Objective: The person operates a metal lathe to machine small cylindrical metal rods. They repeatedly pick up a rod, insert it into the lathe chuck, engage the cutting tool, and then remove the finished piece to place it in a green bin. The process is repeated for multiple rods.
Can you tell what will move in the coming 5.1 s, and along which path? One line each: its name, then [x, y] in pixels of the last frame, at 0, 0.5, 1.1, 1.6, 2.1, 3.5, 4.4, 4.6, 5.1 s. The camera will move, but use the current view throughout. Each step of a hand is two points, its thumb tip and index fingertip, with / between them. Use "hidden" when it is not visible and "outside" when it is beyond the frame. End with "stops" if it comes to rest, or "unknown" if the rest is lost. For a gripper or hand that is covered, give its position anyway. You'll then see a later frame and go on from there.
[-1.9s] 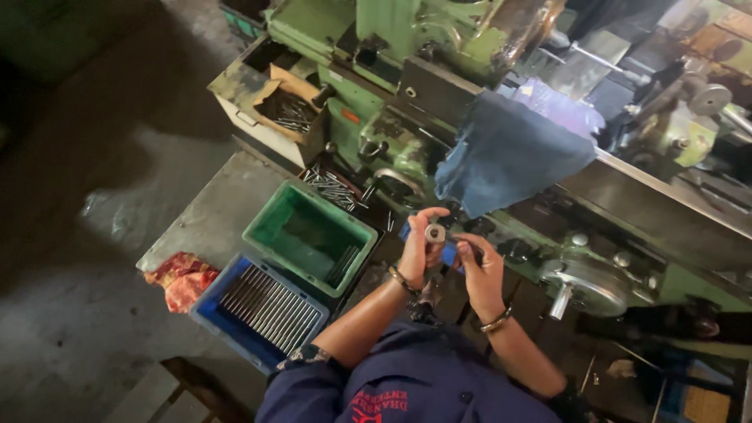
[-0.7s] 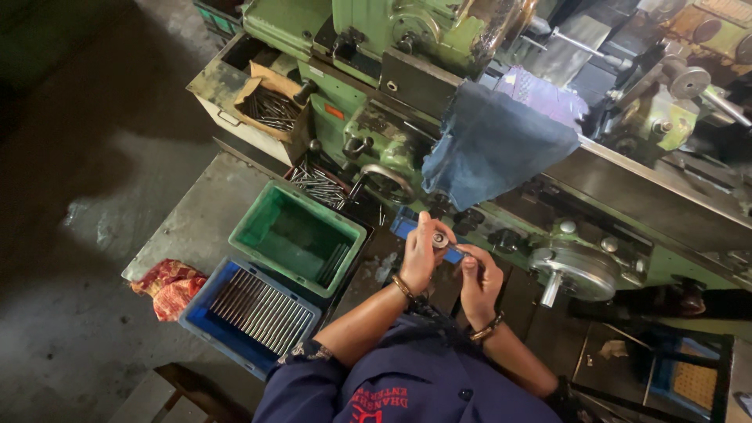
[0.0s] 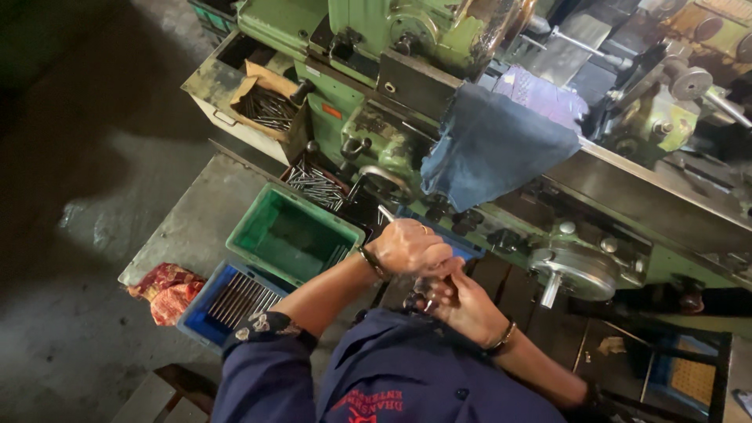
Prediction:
steel rod: [392, 219] [412, 221] [417, 208] [612, 16] [619, 7] [582, 15] [604, 22] [604, 21] [599, 27]
steel rod: [579, 45] [579, 45] [579, 45] [579, 45] hidden [559, 54] [549, 83] [548, 83] [551, 94]
metal ring clamp with tail (drive dog): hidden hidden [395, 197] outside outside hidden [580, 11] [580, 9] [569, 16]
tailstock lever with black knob: [729, 109] [729, 109] [729, 109] outside [727, 85] [716, 88] [715, 89] [725, 89] [746, 96]
left hand: [459, 262]/[433, 256] [462, 275]/[453, 273] [377, 189]/[378, 183] [530, 66]/[524, 62] [563, 23]/[563, 31] [560, 38]/[557, 44] [554, 47]/[551, 52] [552, 46]/[550, 53] [552, 51]/[550, 60]
right hand: [458, 261]/[443, 276] [446, 282]/[455, 302] [535, 228]/[518, 230] outside [735, 106]/[739, 114] [725, 116]/[725, 126] [722, 115]/[724, 127] [731, 112]/[733, 119] outside

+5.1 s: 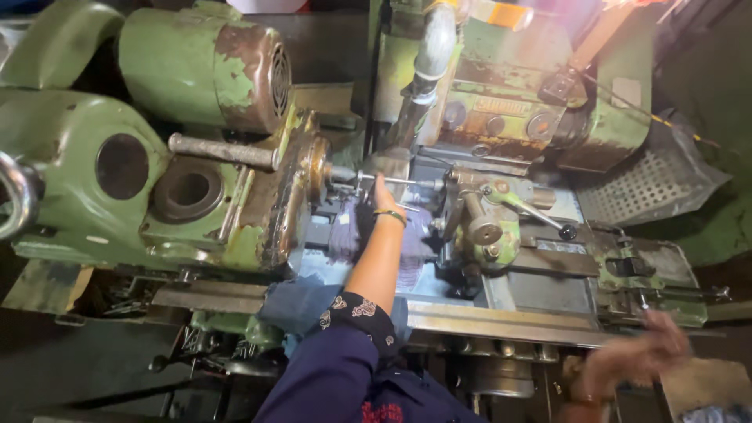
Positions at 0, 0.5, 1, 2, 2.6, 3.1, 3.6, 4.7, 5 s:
steel rod: [397, 203] [363, 214] [206, 363] outside outside outside outside outside outside
metal ring clamp with tail (drive dog): hidden [347, 181] [197, 377] outside outside outside outside outside outside
left hand: [378, 169]/[385, 170] [366, 185]/[345, 158] [227, 350]/[217, 345] outside outside outside outside outside outside
right hand: [669, 327]/[656, 318] [566, 329]/[567, 334] [462, 333]/[472, 325] outside outside outside outside outside outside

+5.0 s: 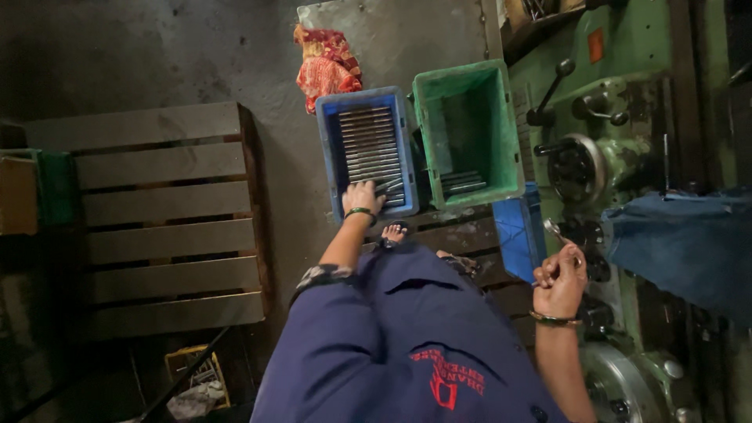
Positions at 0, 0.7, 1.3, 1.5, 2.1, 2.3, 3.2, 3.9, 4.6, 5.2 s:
steel rod: hidden hidden hidden [378, 197] [418, 180] [491, 203] [568, 268] [617, 291] [628, 344] [542, 251]
metal ring clamp with tail (drive dog): [550, 226] [562, 233] [554, 227] [550, 227] [536, 224] [543, 224] [566, 267] hidden hidden [531, 222]
left hand: [383, 197]/[371, 186] [377, 191]/[362, 178] [379, 191]/[361, 181] [385, 195]/[377, 181] [427, 167]/[419, 140] [502, 186]/[507, 184] [576, 244]/[575, 273] [645, 384]/[613, 367] outside [545, 236]/[546, 233]
right hand: [574, 249]/[566, 246] [583, 259]/[575, 255] [577, 251]/[569, 248] [573, 249]/[565, 246] [562, 249]/[554, 242] [568, 251]/[560, 243] [578, 296]/[572, 284] [580, 339]/[556, 340] [551, 384]/[541, 400] outside

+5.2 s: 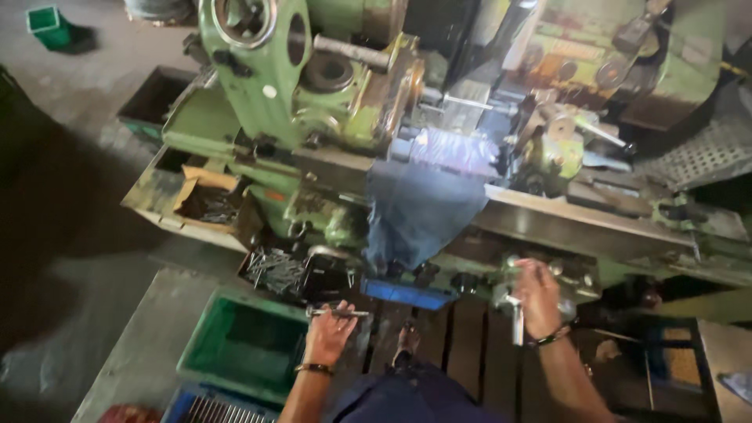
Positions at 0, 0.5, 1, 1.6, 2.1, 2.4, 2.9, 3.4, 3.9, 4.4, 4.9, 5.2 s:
steel rod: [466, 102] [466, 102] [466, 102] [466, 102] [476, 95] [467, 109] [457, 117] [461, 130] [463, 131] [497, 154] [550, 192] [519, 216]
steel rod: [341, 313] [468, 113] [477, 96] [468, 107] [475, 99] [450, 93] [448, 100] [468, 106] [466, 107] [483, 97] stops
metal ring clamp with tail (drive dog): [443, 98] [443, 98] [443, 98] [443, 98] [456, 88] hidden hidden hidden hidden hidden [566, 180] [535, 210]
metal ring clamp with tail (drive dog): [311, 311] [435, 106] [448, 103] [436, 102] [428, 102] [423, 101] [421, 108] [438, 116] [433, 114] [419, 110] stops
tailstock lever with black knob: [604, 135] [612, 120] [590, 121] [591, 124] [587, 125] [588, 124] [581, 125] [583, 127] [595, 121] [621, 122] stops
left hand: [328, 306]/[329, 301] [464, 117]/[459, 116] [471, 91]/[473, 99] [469, 98]/[471, 107] [467, 90]/[467, 95] [464, 99]/[463, 108] [455, 100]/[454, 107] [455, 104]/[456, 106] [454, 101]/[454, 107] [469, 103]/[466, 106] [561, 201]/[556, 201] [530, 225]/[513, 222]
right hand: [530, 266]/[519, 265] [639, 125]/[637, 122] [607, 129]/[611, 132] [609, 135]/[614, 139] [606, 139]/[612, 147] [603, 140]/[608, 146] [601, 140]/[606, 147] [597, 143]/[604, 153] [616, 128]/[617, 129] [702, 277]/[686, 268] [589, 279]/[590, 292] [592, 283]/[599, 285]

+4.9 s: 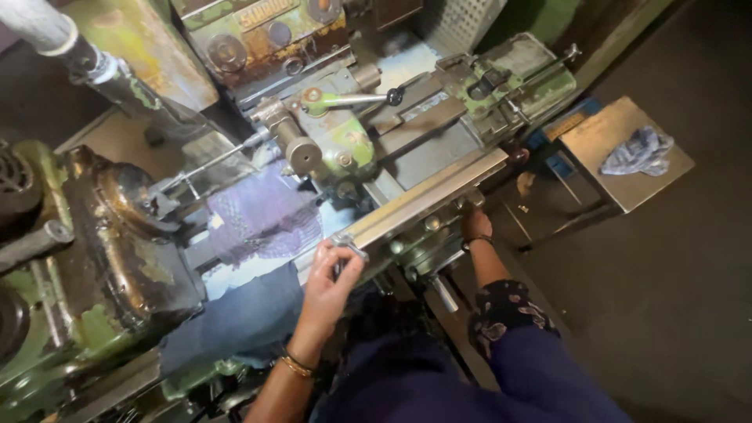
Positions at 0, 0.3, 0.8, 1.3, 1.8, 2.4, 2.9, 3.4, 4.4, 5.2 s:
steel rod: [343, 249] [341, 284] [309, 376] outside outside outside outside outside hidden hidden
metal ring clamp with tail (drive dog): [342, 241] [344, 291] [299, 412] outside outside outside outside outside outside outside
left hand: [359, 256]/[356, 258] [357, 289]/[340, 299] [322, 355]/[313, 359] outside outside outside outside outside outside outside
right hand: [460, 200]/[469, 205] [463, 207]/[471, 200] [338, 317]/[329, 326] [319, 410]/outside outside [325, 420]/[322, 413] outside outside outside outside

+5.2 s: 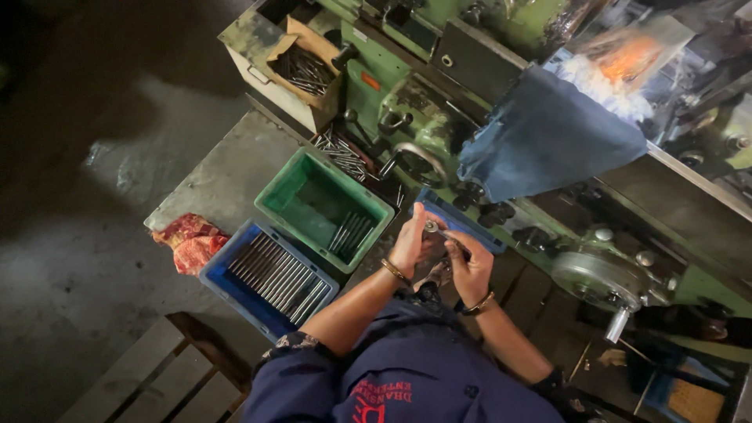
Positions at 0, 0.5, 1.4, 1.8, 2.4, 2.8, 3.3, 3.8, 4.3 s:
steel rod: [429, 228] [444, 244] [451, 236] [455, 225] [398, 248] [396, 243] [396, 236] [495, 163] [698, 42]
metal ring clamp with tail (drive dog): [431, 227] [446, 244] hidden hidden [372, 233] [370, 227] [370, 219] [478, 132] [674, 14]
left hand: [417, 205]/[442, 229] [451, 246]/[450, 240] [506, 299]/[502, 293] [508, 294]/[500, 277] [391, 231]/[389, 232] [386, 234]/[386, 227] [393, 230]/[387, 219] [496, 157]/[488, 145] [696, 23]/[695, 31]
right hand: [448, 241]/[450, 233] [485, 250]/[461, 260] [477, 298]/[495, 321] [502, 283]/[493, 301] [496, 285]/[491, 288] [497, 327]/[497, 334] [504, 348]/[508, 354] [706, 249]/[706, 242] outside

